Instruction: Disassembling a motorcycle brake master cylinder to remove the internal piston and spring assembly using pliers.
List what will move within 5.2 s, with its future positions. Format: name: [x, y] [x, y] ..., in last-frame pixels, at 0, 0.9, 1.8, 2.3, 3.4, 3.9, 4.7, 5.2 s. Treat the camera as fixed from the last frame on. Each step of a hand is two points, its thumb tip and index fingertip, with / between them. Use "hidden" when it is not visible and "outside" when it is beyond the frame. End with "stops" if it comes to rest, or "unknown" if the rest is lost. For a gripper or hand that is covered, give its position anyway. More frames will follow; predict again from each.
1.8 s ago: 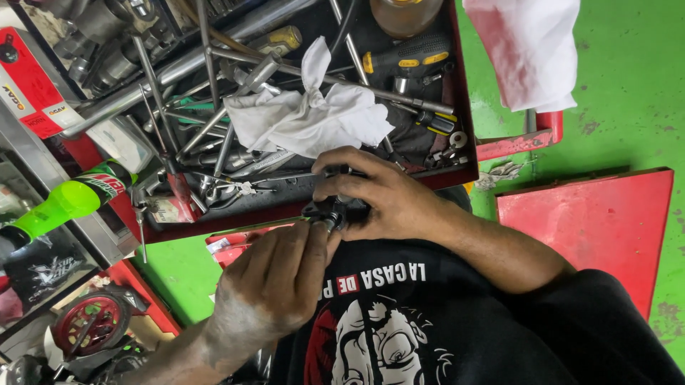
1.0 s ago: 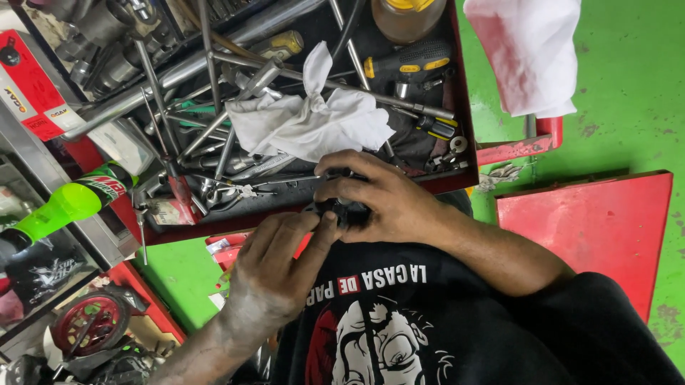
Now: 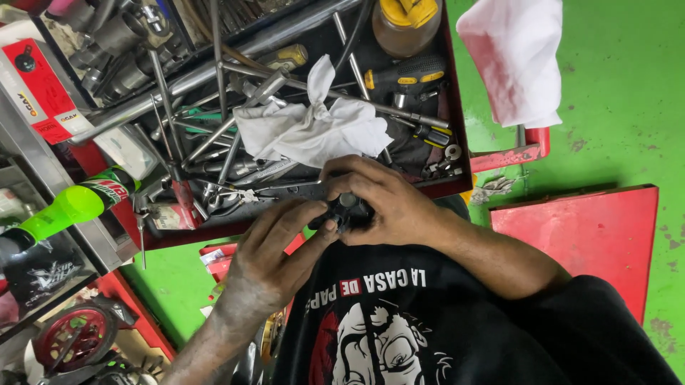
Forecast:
black brake master cylinder: [349, 210] [347, 200] [349, 204] [324, 187] [298, 190] [296, 200] [305, 200] [322, 189]
left hand: [323, 229]/[334, 220] [327, 224]/[333, 218] [334, 226]/[337, 225] [318, 224]/[315, 220] [337, 233]/[259, 236] [338, 245]/[252, 270] [343, 242]/[265, 261] [337, 259]/[256, 244]
right hand: [332, 231]/[329, 195] [331, 222]/[329, 181] [332, 226]/[331, 187] [335, 229]/[341, 149] [311, 240]/[287, 178] [321, 233]/[284, 176] [331, 231]/[293, 177] [338, 228]/[307, 187]

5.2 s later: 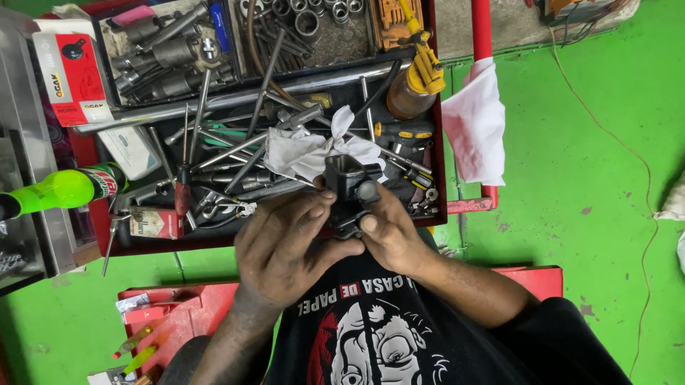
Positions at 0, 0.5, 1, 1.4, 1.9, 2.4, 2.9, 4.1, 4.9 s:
black brake master cylinder: [351, 192] [560, 141] [593, 159] [583, 178] [491, 172] [415, 174] [419, 176] [405, 166] [413, 167]
crumpled white rag: [317, 148] [317, 148] [317, 152] [187, 149] [244, 122] stops
left hand: [363, 244]/[322, 210] [287, 211]/[268, 202] [348, 181]/[369, 156] [149, 154]/[153, 143] [289, 219]/[289, 212] [297, 214]/[294, 212] [306, 209]/[310, 205] [370, 212]/[369, 197] [263, 208]/[257, 202]
right hand: [364, 221]/[334, 192] [606, 204]/[532, 123] [629, 211]/[568, 140] [613, 222]/[558, 162] [517, 201]/[472, 153] [440, 207]/[396, 158] [433, 210]/[397, 159] [411, 200]/[387, 148] [428, 200]/[388, 152]

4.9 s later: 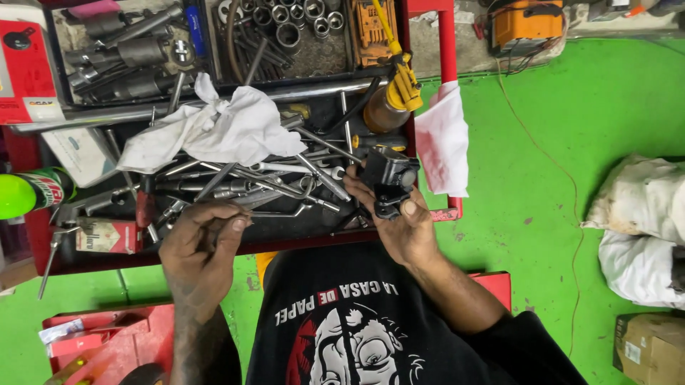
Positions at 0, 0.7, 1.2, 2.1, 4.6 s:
black brake master cylinder: [390, 180] [386, 182] [384, 184] [343, 234] hidden
left hand: [240, 219]/[233, 212] [231, 222]/[224, 214] [232, 222]/[223, 216] [290, 216]/[287, 204] outside
right hand: [405, 210]/[366, 165] [409, 217]/[367, 163] [409, 220]/[361, 165] [364, 287]/[318, 221] unknown

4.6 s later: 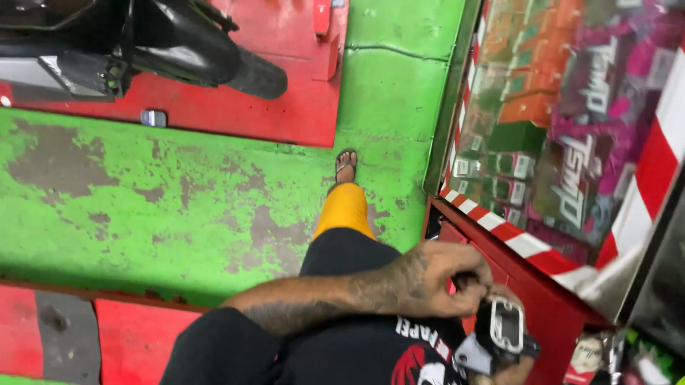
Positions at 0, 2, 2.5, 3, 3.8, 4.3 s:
left hand: [474, 291]/[484, 289] outside outside outside outside outside

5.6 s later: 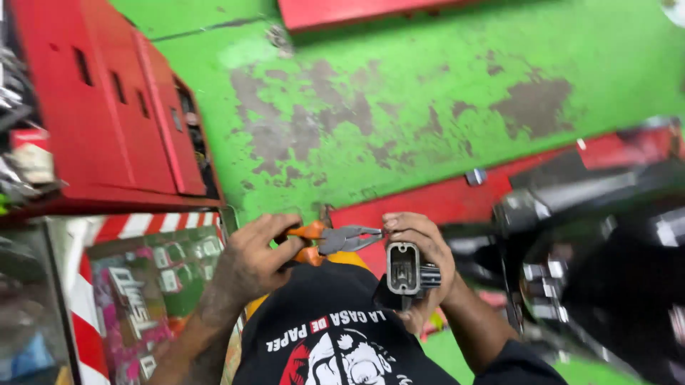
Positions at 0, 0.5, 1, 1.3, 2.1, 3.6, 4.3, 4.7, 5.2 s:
black brake master cylinder: [405, 274] [187, 11] outside outside outside outside outside outside outside
orange-handled pliers: [324, 241] [159, 87] outside outside outside outside outside outside outside
left hand: [292, 240]/[299, 244] [157, 132]/[149, 103] outside outside outside outside outside outside outside
right hand: [388, 289]/[389, 237] [197, 34]/[175, 7] outside outside outside outside outside outside outside

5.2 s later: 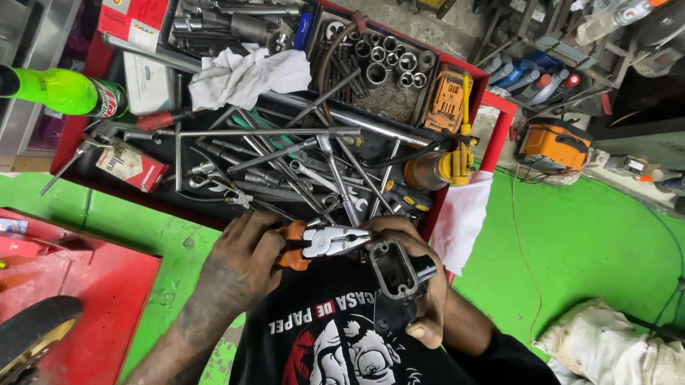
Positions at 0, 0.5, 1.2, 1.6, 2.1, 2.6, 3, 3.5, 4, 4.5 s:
black brake master cylinder: [396, 279] [385, 290] [390, 285] [388, 291] [421, 258] [428, 238] [400, 231] [400, 249] [390, 222] [398, 209]
orange-handled pliers: [307, 243] [298, 247] [289, 248] [286, 242] [260, 186] [257, 158] [252, 166] stops
left hand: [273, 247]/[276, 247] [267, 258]/[268, 244] [265, 243]/[251, 244] [267, 240]/[256, 239] [238, 225]/[227, 200] [244, 196]/[240, 167] [322, 206]/[318, 177] [347, 229]/[357, 206] [340, 226]/[351, 215] [348, 232]/[357, 215]
right hand: [413, 333]/[371, 250] [389, 333]/[371, 249] [402, 332]/[369, 251] [387, 333]/[371, 250] [467, 310]/[390, 230] [483, 282]/[408, 203] [440, 271]/[398, 193] [437, 292]/[396, 209] [407, 275]/[386, 197] [404, 252]/[383, 180]

